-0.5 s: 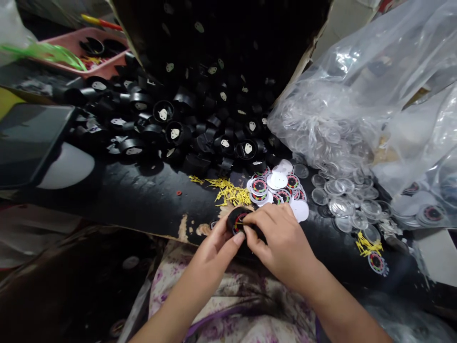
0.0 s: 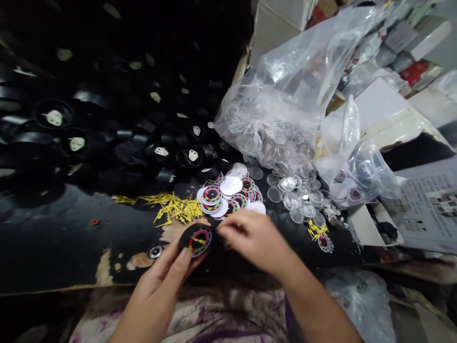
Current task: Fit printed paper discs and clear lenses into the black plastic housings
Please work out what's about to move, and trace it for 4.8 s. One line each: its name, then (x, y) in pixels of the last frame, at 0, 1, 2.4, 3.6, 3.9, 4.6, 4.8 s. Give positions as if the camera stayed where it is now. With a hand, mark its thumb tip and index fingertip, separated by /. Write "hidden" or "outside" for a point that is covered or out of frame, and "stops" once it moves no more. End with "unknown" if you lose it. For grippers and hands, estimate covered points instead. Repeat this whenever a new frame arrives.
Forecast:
black plastic housing with dial: (182, 244) (195, 244) hidden hidden hidden hidden hidden
black plastic housing: hidden hidden (58, 241) (151, 250) (149, 234) (186, 245) (178, 267)
printed paper disc: hidden hidden hidden (225, 202) (200, 231) (186, 247) (178, 270)
yellow plastic needle: (182, 246) (197, 242) hidden hidden hidden hidden hidden
right hand: (228, 221)/(226, 222) (201, 230)/(198, 227) (215, 206)/(215, 195) (224, 202)/(218, 203) (203, 224)/(199, 221) (196, 243)/(195, 231) (200, 250)/(191, 246)

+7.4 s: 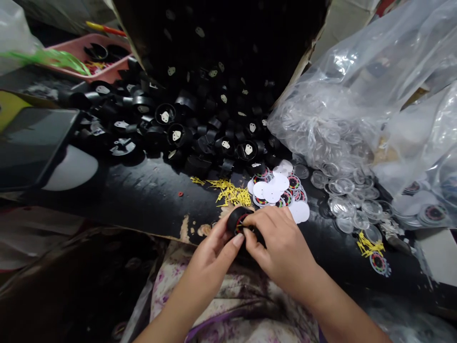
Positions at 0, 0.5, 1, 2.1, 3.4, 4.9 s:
black plastic housing: (240, 221) hidden hidden (256, 232) hidden hidden
black plastic housing: hidden hidden hidden hidden (173, 122) (163, 193)
right hand: (251, 228)/(246, 228) (304, 223)/(306, 213) (321, 197)/(319, 182) (262, 207)/(262, 230) (274, 205)/(272, 194) (273, 216)/(268, 207)

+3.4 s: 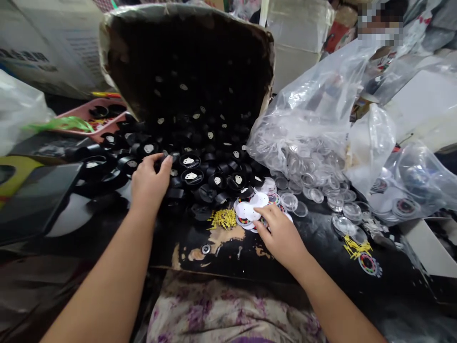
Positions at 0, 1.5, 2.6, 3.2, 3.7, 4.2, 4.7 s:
black plastic housing: (161, 162) (152, 226) (240, 249) (195, 256) (209, 243) (228, 240) (227, 246)
printed paper disc: hidden (252, 234) (241, 252) (195, 257) (209, 243) (229, 242) (230, 249)
left hand: (174, 157)/(179, 158) (150, 224)/(151, 213) (240, 255)/(241, 240) (194, 254)/(196, 245) (210, 243)/(217, 234) (231, 243)/(231, 229) (232, 250)/(232, 240)
right hand: (256, 221)/(254, 211) (253, 232)/(249, 224) (246, 245)/(252, 242) (224, 225)/(226, 226) (230, 240)/(231, 243) (236, 244)/(236, 250) (237, 252)/(242, 263)

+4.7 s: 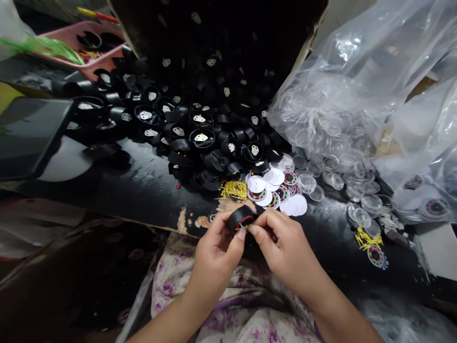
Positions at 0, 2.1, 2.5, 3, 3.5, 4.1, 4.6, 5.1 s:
black plastic housing: (241, 219) (257, 222) (131, 257) hidden hidden hidden hidden hidden
black plastic housing: hidden hidden hidden (171, 158) (232, 220) (242, 204) (236, 212) (228, 220)
right hand: (252, 227)/(257, 239) (262, 197)/(260, 212) (247, 213)/(246, 223) (236, 231)/(235, 242) (244, 215)/(246, 226) (256, 192)/(245, 188) (265, 215)/(247, 207) (276, 233)/(267, 223)

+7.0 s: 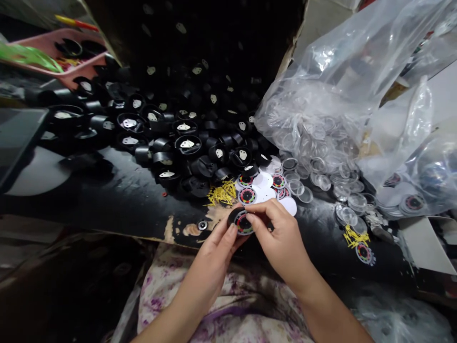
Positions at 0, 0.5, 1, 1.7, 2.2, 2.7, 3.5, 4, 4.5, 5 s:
black plastic housing: (241, 221) (241, 228) (194, 227) (225, 215) (228, 220) (232, 220) (247, 223) (247, 218) (244, 231) (223, 245)
printed paper disc: (244, 223) (242, 230) (194, 228) (225, 215) (231, 225) (233, 222) (249, 224) (247, 216) hidden hidden
yellow plastic needle: hidden hidden hidden (226, 221) (231, 229) (232, 224) (249, 224) hidden hidden hidden
clear plastic lens: hidden hidden hidden hidden hidden hidden (293, 180) (248, 215) (244, 236) hidden
left hand: (238, 221)/(241, 206) (242, 234)/(242, 218) (196, 224)/(200, 215) (226, 217)/(225, 208) (232, 227)/(233, 218) (234, 227)/(235, 212) (240, 220)/(242, 211) (240, 208)/(250, 208) (256, 240)/(257, 213) (225, 258)/(230, 231)
right hand: (252, 216)/(245, 213) (247, 225)/(252, 220) (230, 205)/(231, 205) (233, 222)/(233, 228) (238, 228)/(244, 240) (240, 229)/(239, 231) (292, 180)/(294, 171) (253, 227)/(245, 216) (248, 208)/(252, 224) (228, 218)/(231, 238)

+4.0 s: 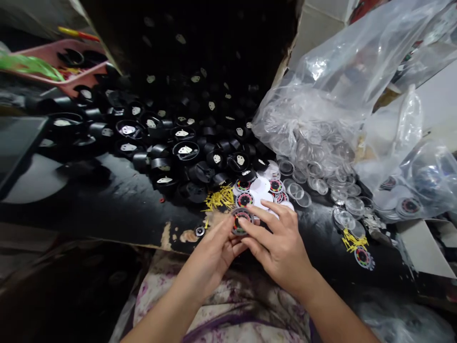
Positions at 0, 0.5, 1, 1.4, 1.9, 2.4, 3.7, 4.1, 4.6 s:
black plastic housing: (241, 224) (239, 237) (217, 252) hidden hidden hidden hidden hidden hidden
black plastic housing: hidden hidden hidden hidden (191, 234) (211, 243) (233, 228) (228, 240) (164, 247)
printed paper disc: hidden hidden hidden hidden hidden hidden (238, 231) (229, 242) (164, 249)
clear plastic lens: (242, 220) (238, 243) hidden hidden hidden hidden hidden hidden hidden
left hand: (234, 214)/(245, 213) (251, 246)/(251, 218) (220, 266)/(225, 237) (131, 229)/(121, 206) (186, 239)/(165, 207) (206, 241)/(212, 227) (226, 234)/(233, 218) (228, 243)/(230, 227) (159, 245)/(164, 236)
right hand: (247, 233)/(240, 222) (242, 214)/(247, 230) (221, 224)/(226, 245) (207, 241)/(210, 253) (207, 237)/(211, 238) (238, 227)/(242, 222) (239, 222)/(246, 224) (236, 235)/(239, 229) (208, 220)/(210, 221)

